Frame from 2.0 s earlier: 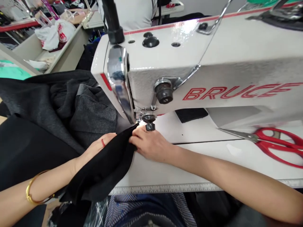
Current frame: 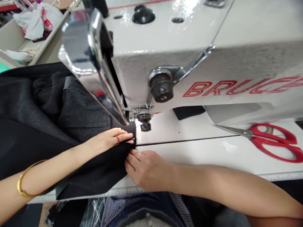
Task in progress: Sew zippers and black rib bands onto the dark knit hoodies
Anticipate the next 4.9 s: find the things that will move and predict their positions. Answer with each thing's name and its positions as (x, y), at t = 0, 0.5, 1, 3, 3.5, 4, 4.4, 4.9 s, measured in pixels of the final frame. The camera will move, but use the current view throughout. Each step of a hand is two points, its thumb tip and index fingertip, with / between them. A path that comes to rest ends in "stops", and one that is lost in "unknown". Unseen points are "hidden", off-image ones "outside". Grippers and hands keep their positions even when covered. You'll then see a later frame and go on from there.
dark gray knit hoodie: (59, 117) (62, 113) (41, 111) hidden (64, 148) (56, 161) (39, 157) (39, 157)
black rib band: (102, 170) (102, 162) (106, 152) hidden hidden (120, 199) (121, 193) outside
right hand: (131, 166)/(129, 165) (131, 154)/(129, 155) (126, 143)/(125, 140) unknown

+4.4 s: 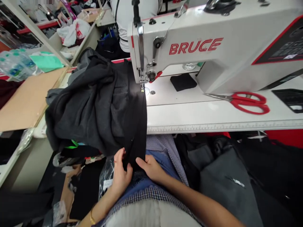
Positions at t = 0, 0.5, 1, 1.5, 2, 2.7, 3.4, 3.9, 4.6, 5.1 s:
dark gray knit hoodie: (90, 104) (90, 104) (90, 104) (90, 104) (90, 104) (97, 96) (95, 105) (94, 108) (95, 97) (100, 96)
black rib band: (136, 129) (127, 150) (130, 145) (132, 138) (134, 127) (133, 127) (131, 127) (134, 121) stops
left hand: (129, 163)/(124, 148) (108, 180)/(107, 174) (109, 175)/(109, 173) (118, 190)/(120, 181) (130, 173)/(125, 171) unknown
right hand: (136, 158)/(131, 162) (125, 173)/(124, 179) (128, 177)/(123, 178) (123, 190)/(131, 199) (118, 199)/(119, 197) (124, 148)/(123, 150) (126, 163)/(124, 170) (137, 146)/(132, 144) (142, 142)/(132, 140) (140, 141)/(133, 141)

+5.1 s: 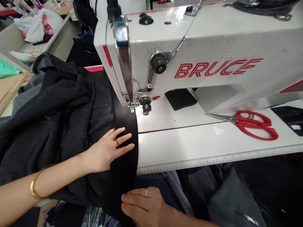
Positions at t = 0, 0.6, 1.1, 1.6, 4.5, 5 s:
dark gray knit hoodie: (62, 132) (64, 124) (62, 125) (64, 124) (77, 134) (48, 141)
black rib band: (125, 161) (123, 155) (125, 145) (125, 147) (111, 175) (100, 200)
left hand: (107, 154)/(131, 146) (112, 148)/(129, 139) (108, 162)/(133, 152) (107, 144)/(132, 136) (54, 149)/(57, 146) (77, 226)/(91, 192)
right hand: (132, 212)/(120, 209) (134, 190)/(124, 183) (134, 189)/(125, 183) (133, 165)/(126, 161) outside unknown

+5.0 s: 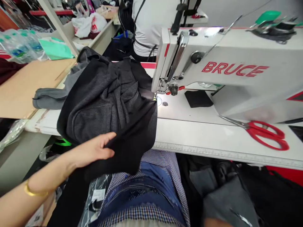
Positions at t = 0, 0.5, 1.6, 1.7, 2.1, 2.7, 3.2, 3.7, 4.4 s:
dark gray knit hoodie: (102, 101) (107, 105) (107, 105) (107, 105) (116, 102) (110, 114) (113, 115) (112, 117) (108, 124)
black rib band: (130, 145) (136, 154) (141, 135) (140, 135) (120, 120) (141, 114) (141, 114) (143, 153) (144, 162)
left hand: (115, 153)/(122, 141) (123, 177)/(127, 165) (126, 190)/(122, 188) (118, 182)/(117, 182) (76, 127)/(87, 113) (112, 117)/(113, 114) (109, 126)/(107, 126) (116, 198)/(126, 187) (117, 223)/(127, 209)

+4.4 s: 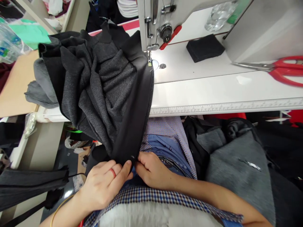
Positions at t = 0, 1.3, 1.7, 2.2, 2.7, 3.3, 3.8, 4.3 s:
dark gray knit hoodie: (92, 88) (94, 72) (97, 67) (98, 65) (96, 69) (98, 61) (100, 55) (100, 57)
black rib band: (135, 117) (145, 100) (148, 95) (150, 98) (142, 97) (143, 84) (147, 77) (144, 80)
left hand: (126, 173)/(132, 163) (135, 97)/(139, 91) (137, 103)/(139, 98) (141, 102)/(155, 99) (131, 102)/(147, 99) (133, 85)/(151, 81) (132, 102)/(149, 98) (132, 88)/(150, 86)
right hand: (137, 164)/(136, 169) (146, 143)/(140, 144) (145, 144)/(141, 144) (147, 144)/(142, 144) (135, 143)/(135, 144) (145, 115)/(141, 116) (149, 113)/(143, 114) (151, 97)/(145, 99)

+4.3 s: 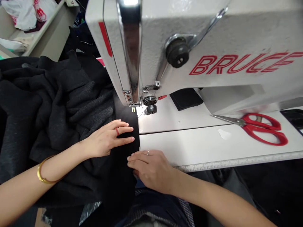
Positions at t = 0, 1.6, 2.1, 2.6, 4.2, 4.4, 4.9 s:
dark gray knit hoodie: (59, 120) (28, 139) (40, 146) (45, 128) (60, 109) (59, 110) (63, 105)
black rib band: (124, 154) (117, 145) (108, 165) (109, 171) (119, 158) (118, 158) (117, 153)
right hand: (134, 167)/(127, 167) (109, 188)/(96, 174) (132, 184)/(118, 178) (135, 147)/(134, 146) (140, 132)/(139, 126) (141, 132)/(135, 125) (139, 131)/(135, 122)

